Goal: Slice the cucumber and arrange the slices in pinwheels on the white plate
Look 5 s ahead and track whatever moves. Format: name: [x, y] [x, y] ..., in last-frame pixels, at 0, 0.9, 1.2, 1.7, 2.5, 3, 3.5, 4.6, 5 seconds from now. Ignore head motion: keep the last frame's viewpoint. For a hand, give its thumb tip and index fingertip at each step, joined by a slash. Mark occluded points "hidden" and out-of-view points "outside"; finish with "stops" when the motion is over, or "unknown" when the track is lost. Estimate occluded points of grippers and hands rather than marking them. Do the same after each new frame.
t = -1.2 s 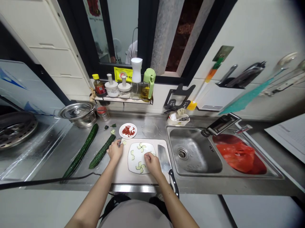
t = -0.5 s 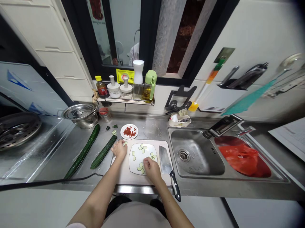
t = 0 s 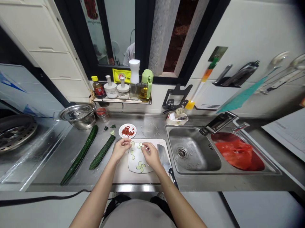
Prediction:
thin cucumber slice: [131, 143] [136, 149] [136, 151] [134, 152] stops
left hand: [132, 144]/[131, 141] [136, 146]/[137, 146] [136, 150]/[136, 144] [135, 151]/[134, 144] [130, 154]/[131, 153] [129, 154]/[130, 154] [129, 153]/[130, 154] [131, 154]/[128, 152] [132, 154]/[128, 152]
right hand: [143, 147]/[142, 145] [139, 147]/[138, 148] [139, 148]/[138, 150] [137, 151]/[137, 152] [137, 152]/[135, 152] [135, 152]/[134, 152] [135, 152]/[135, 152] stops

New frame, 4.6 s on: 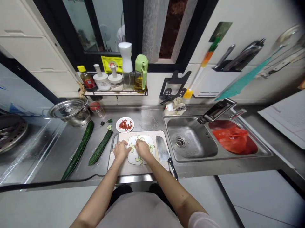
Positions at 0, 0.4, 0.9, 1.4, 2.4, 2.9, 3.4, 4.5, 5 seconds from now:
small red chili piece: hidden hidden hidden hidden hidden hidden [128, 123] [140, 138] [139, 138]
left hand: [130, 147]/[127, 145] [131, 147]/[127, 145] [131, 147]/[132, 148] [131, 152]/[132, 150] [130, 147]/[131, 148] [126, 154]/[124, 150] stops
right hand: [136, 145]/[137, 144] [135, 146]/[135, 146] [136, 146]/[135, 146] [134, 146]/[134, 147] [135, 146]/[134, 147] [138, 130]/[136, 130] [128, 123]/[127, 124] [142, 137]/[141, 139] [141, 138]/[140, 139]

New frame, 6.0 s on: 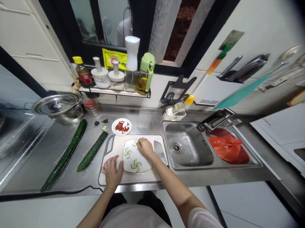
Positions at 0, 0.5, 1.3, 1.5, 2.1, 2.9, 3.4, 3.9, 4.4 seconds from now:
small red chili piece: hidden hidden hidden hidden hidden hidden [117, 127] [118, 128] [137, 138]
left hand: [121, 161]/[118, 155] [130, 149]/[132, 146] [133, 148]/[136, 144] [133, 148]/[136, 145] [129, 144]/[130, 142] [119, 128]/[120, 126] [118, 127]/[119, 128] [118, 127]/[118, 127] [136, 138]/[136, 138]
right hand: [139, 143]/[138, 144] [139, 144]/[138, 145] [139, 144]/[137, 144] [139, 144]/[137, 145] [141, 142]/[140, 142] [145, 152]/[142, 154] [147, 153]/[144, 155] [148, 151]/[144, 153] [148, 141]/[146, 141]

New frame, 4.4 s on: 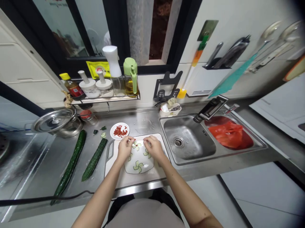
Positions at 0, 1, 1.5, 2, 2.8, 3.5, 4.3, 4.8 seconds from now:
small red chili piece: [133, 139] [146, 152] [147, 153] [147, 153] [145, 151] hidden hidden hidden
left hand: [133, 139]/[133, 140] [144, 151]/[144, 152] [146, 151]/[145, 152] [146, 151]/[145, 152] [143, 150]/[143, 149] [128, 156]/[129, 156] [125, 158]/[125, 157] [123, 157]/[124, 157]
right hand: [144, 141]/[143, 142] [149, 151]/[149, 152] [149, 152]/[149, 153] [149, 151]/[149, 152] [148, 149]/[147, 150] [128, 129]/[127, 130] [124, 128]/[123, 129] [126, 130]/[126, 131]

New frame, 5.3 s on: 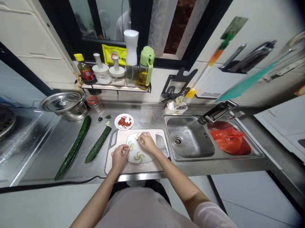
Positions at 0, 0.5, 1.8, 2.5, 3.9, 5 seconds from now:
small red chili piece: [138, 139] [140, 155] stops
left hand: [128, 149]/[128, 148] [136, 154]/[135, 154] [138, 155]/[137, 156] [135, 153]/[135, 153] [129, 152]/[129, 150] [129, 152]/[129, 151]
right hand: [140, 140]/[138, 141] [141, 154]/[142, 155] [141, 154]/[141, 155] [143, 146]/[143, 148] [129, 121]/[129, 122] [129, 121]/[129, 122]

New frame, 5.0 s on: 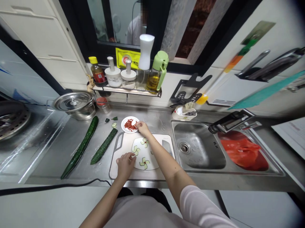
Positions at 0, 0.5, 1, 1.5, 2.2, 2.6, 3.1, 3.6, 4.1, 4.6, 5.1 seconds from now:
small red chili piece: hidden hidden [133, 127] [138, 130] [143, 148] [137, 150] stops
left hand: [134, 157]/[135, 155] [130, 129]/[130, 129] [128, 130]/[129, 131] [131, 133]/[132, 132] [134, 134]/[135, 134] [133, 131]/[134, 130] [132, 137]/[132, 137] [134, 149]/[133, 148] [134, 148]/[134, 148] [133, 148]/[133, 147] [129, 150]/[128, 147]
right hand: [136, 125]/[136, 126] [133, 128]/[132, 129] [134, 126]/[133, 126] [139, 129]/[138, 130] [146, 148]/[146, 150] [140, 150]/[140, 153] [139, 149]/[138, 151] [139, 149]/[138, 151] [139, 149]/[139, 149] [140, 148]/[139, 148] [164, 151]/[162, 152]

